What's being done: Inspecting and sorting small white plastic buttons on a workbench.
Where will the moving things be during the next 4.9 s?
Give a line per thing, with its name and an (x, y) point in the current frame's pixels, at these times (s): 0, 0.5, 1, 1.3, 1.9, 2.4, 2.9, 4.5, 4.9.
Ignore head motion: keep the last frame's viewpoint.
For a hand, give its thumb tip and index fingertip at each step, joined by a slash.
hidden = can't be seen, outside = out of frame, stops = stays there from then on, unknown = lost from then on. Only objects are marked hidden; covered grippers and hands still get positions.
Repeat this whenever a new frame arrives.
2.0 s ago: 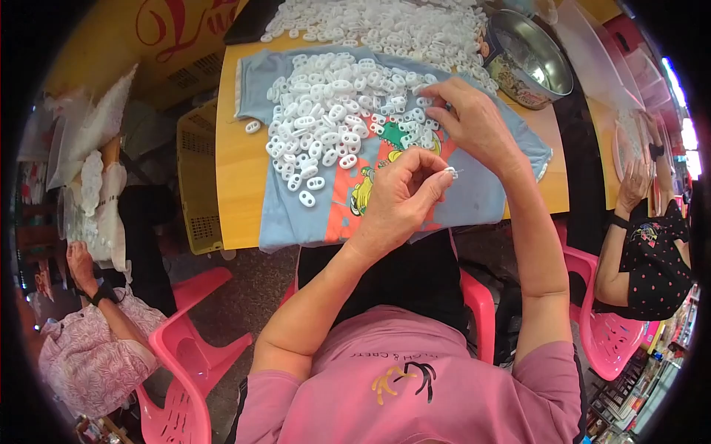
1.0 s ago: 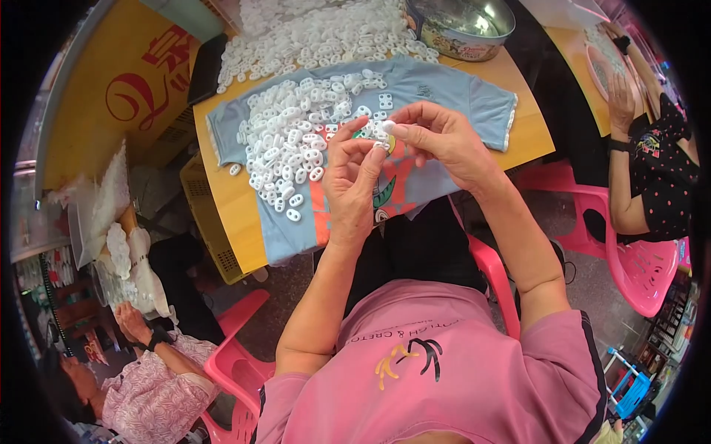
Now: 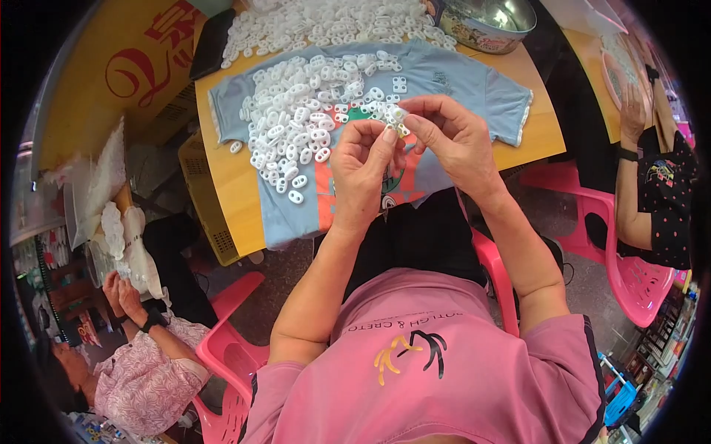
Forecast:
small white plastic button insert: (391, 127) (400, 113) hidden hidden hidden hidden hidden hidden hidden
white oval plastic button: (398, 114) (405, 105) (398, 110) (395, 117) (357, 165) (238, 165) hidden hidden hidden
small white plastic button insert: hidden hidden hidden hidden hidden hidden hidden (415, 138) (423, 152)
left hand: (389, 131)/(387, 130) (399, 118)/(400, 121) (394, 123)/(392, 123) (388, 144)/(383, 122) (360, 186)/(388, 154) (247, 163)/(252, 135) (189, 202)/(170, 197) (415, 152)/(413, 139) (421, 159)/(420, 151)
right hand: (413, 119)/(402, 105) (418, 115)/(408, 101) (414, 118)/(402, 106) (416, 118)/(398, 97) (383, 168)/(375, 99) (369, 135)/(355, 99) (406, 110)/(408, 102) (429, 141)/(416, 132) (434, 158)/(428, 146)

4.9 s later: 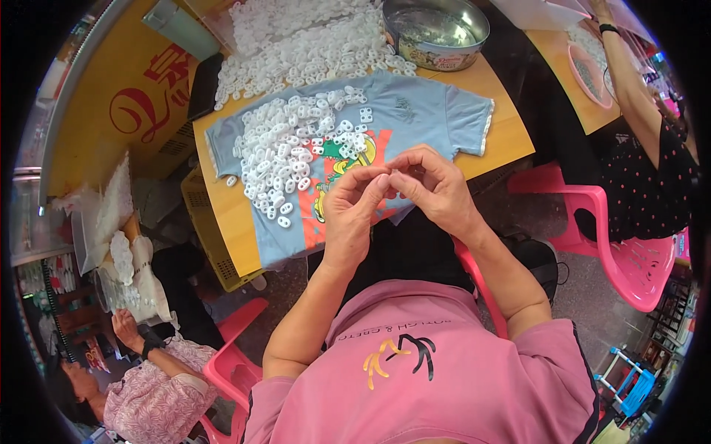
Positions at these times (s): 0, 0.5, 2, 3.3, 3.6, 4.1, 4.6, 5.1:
small white plastic button insert: (388, 173) (399, 168) (371, 157) stops
left hand: (386, 179)/(386, 173) (391, 172)/(390, 166) (369, 160)/(369, 158) stops
right hand: (398, 177)/(392, 167) (409, 170)/(402, 161) (439, 118)/(438, 111) (390, 150)/(386, 152) (385, 150)/(383, 155) (383, 149)/(382, 153) (378, 152)/(379, 159) (384, 154)/(386, 144)

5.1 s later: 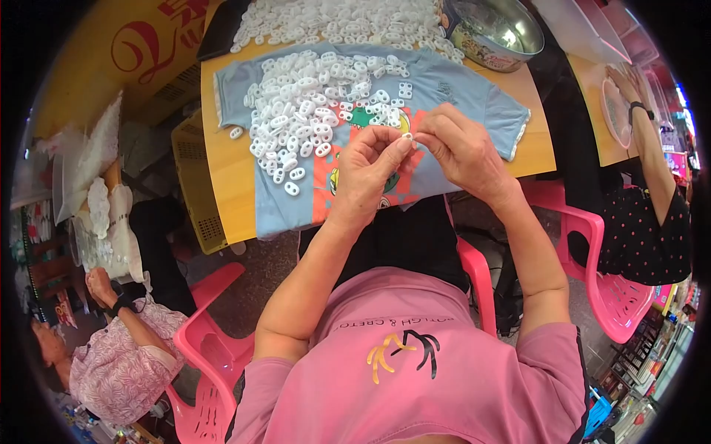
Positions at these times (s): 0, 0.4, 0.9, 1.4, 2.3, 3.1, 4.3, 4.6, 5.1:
small white plastic button insert: (408, 137) (405, 140) (400, 138) (398, 137) (390, 134) (399, 135) (396, 135) hidden hidden
white oval plastic button: hidden hidden hidden (397, 100) (405, 132) (412, 123) (401, 131) (413, 129) (372, 178)
left hand: (405, 140)/(403, 138) (406, 145)/(403, 143) (396, 142)/(395, 139) (394, 141)/(394, 136) (384, 139)/(385, 130) (396, 141)/(395, 137) (395, 140)/(392, 140) (400, 145)/(400, 134) (376, 187)/(401, 170)
right hand: (421, 135)/(426, 126) (414, 139)/(419, 140) (395, 93)/(392, 87) (403, 98)/(394, 91) (417, 139)/(412, 125) (426, 129)/(420, 119) (412, 140)/(407, 125) (426, 132)/(417, 117) (391, 178)/(377, 122)

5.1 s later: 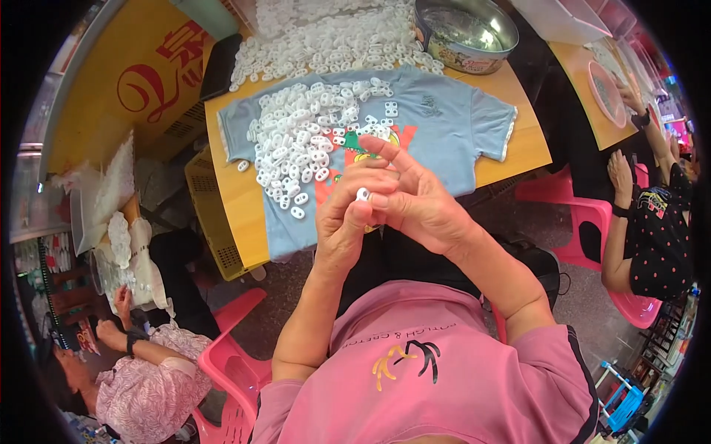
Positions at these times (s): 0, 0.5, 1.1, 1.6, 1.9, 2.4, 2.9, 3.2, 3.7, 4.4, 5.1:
white oval plastic button: (363, 195) (325, 207) hidden hidden hidden hidden hidden hidden hidden hidden hidden
small white plastic button insert: hidden hidden hidden hidden hidden (377, 126) (395, 151) (400, 153) (401, 160) (401, 159) (400, 153)
left hand: (365, 203)/(389, 185) (323, 213)/(344, 194) (192, 210)/(175, 207) (327, 187)/(320, 162) (377, 175)/(382, 166) (380, 152)/(375, 140) (390, 158)/(391, 148) (397, 162)/(400, 153) (398, 165)/(400, 159) (398, 165)/(400, 157) (396, 159)/(399, 154)
right hand: (378, 194)/(365, 144) (353, 205)/(340, 153) (387, 115)/(387, 110) (369, 115)/(373, 109) (374, 105)/(377, 100) (384, 125)/(373, 118) (406, 154)/(398, 153) (413, 157)/(408, 155) (436, 114)/(429, 107) (442, 118)/(443, 115) (417, 140)/(412, 140)

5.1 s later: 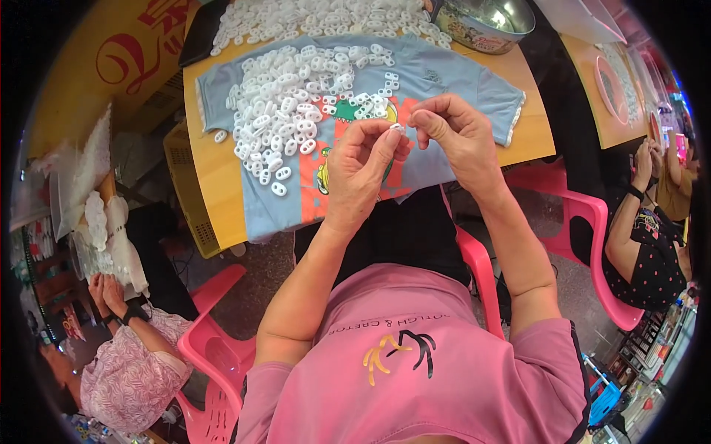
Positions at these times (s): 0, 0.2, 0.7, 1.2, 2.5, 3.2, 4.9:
small white plastic button insert: (398, 128) (396, 128) (395, 128) (389, 126) (386, 126) (390, 128) (364, 119)
left hand: (393, 134)/(396, 128) (395, 133)/(395, 127) (395, 134)/(394, 129) (391, 132)/(391, 132) (388, 132)/(386, 135) (388, 133)/(387, 133) (361, 127)/(363, 124)
right hand: (419, 115)/(413, 113) (410, 115)/(407, 119) (409, 117)/(405, 121) (399, 121)/(399, 126) (400, 116)/(404, 118) (368, 50)/(367, 40) (406, 92)/(393, 92)

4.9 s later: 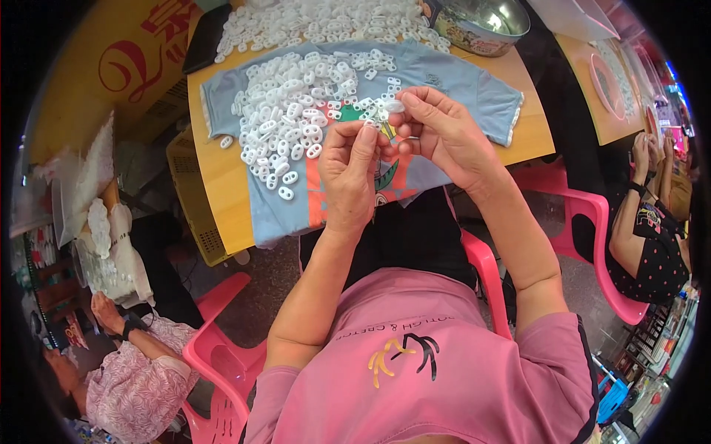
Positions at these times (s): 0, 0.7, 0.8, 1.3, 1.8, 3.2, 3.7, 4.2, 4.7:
small white plastic button insert: (370, 123) (379, 126) (379, 125) (384, 121) hidden hidden hidden hidden hidden
white oval plastic button: (393, 105) (390, 113) (390, 114) (387, 114) (401, 114) (216, 187) hidden hidden hidden
left hand: (367, 131)/(369, 128) (378, 131)/(379, 131) (378, 132)/(379, 130) (381, 124)/(386, 129) (400, 133)/(392, 122) (224, 193)/(224, 151) (179, 193)/(151, 188) (377, 143)/(378, 119) (388, 124)/(387, 112)
right hand: (410, 95)/(397, 96) (404, 121)/(397, 106) (404, 122)/(398, 107) (401, 122)/(397, 108) (421, 113)/(410, 104) (371, 136)/(358, 103) (431, 72)/(432, 64) (395, 66)/(403, 60) (401, 119)/(399, 113)

